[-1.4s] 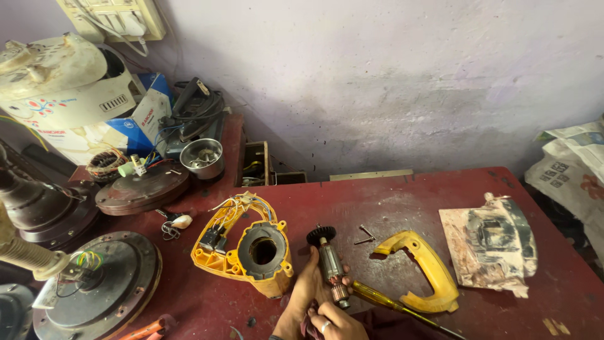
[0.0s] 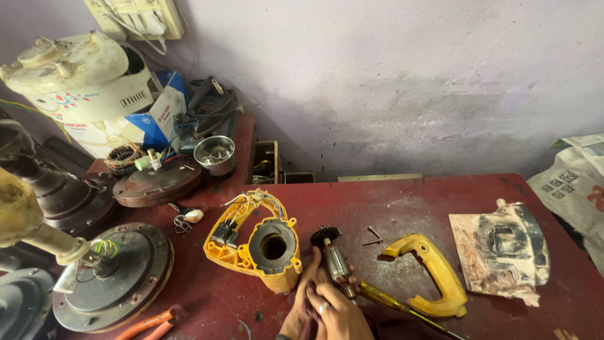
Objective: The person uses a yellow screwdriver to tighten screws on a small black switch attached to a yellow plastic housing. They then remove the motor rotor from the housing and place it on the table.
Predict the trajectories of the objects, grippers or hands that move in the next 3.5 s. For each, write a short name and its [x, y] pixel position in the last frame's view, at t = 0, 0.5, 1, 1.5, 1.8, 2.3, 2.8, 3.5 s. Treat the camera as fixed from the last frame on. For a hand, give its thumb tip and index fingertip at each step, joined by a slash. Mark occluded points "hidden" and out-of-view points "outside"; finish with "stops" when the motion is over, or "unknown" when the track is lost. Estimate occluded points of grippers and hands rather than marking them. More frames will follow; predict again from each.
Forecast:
metal motor rotor with black fan: [336, 263] [335, 262] [334, 256] [337, 262] [342, 261] [332, 246] [308, 248] [310, 250]
maroon cloth: [316, 319] [373, 311] outside outside outside stops
yellow plastic motor housing with black switch: [257, 244] [257, 244] [257, 244] [257, 244] [257, 244] [257, 244] [235, 238] [227, 235]
left hand: [313, 247]/[344, 260] [314, 242]/[344, 252] [316, 245]/[344, 254] [320, 246]/[345, 255] [333, 248]/[344, 252] [343, 246]/[329, 252] [309, 237]/[309, 247] [310, 241]/[313, 245]
right hand: [320, 313]/[311, 295] [367, 241]/[366, 227] [349, 272]/[349, 258] [501, 274]/[512, 272] [402, 262]/[413, 216] [371, 259]/[383, 215] [388, 273]/[391, 248] [411, 320]/[409, 295]

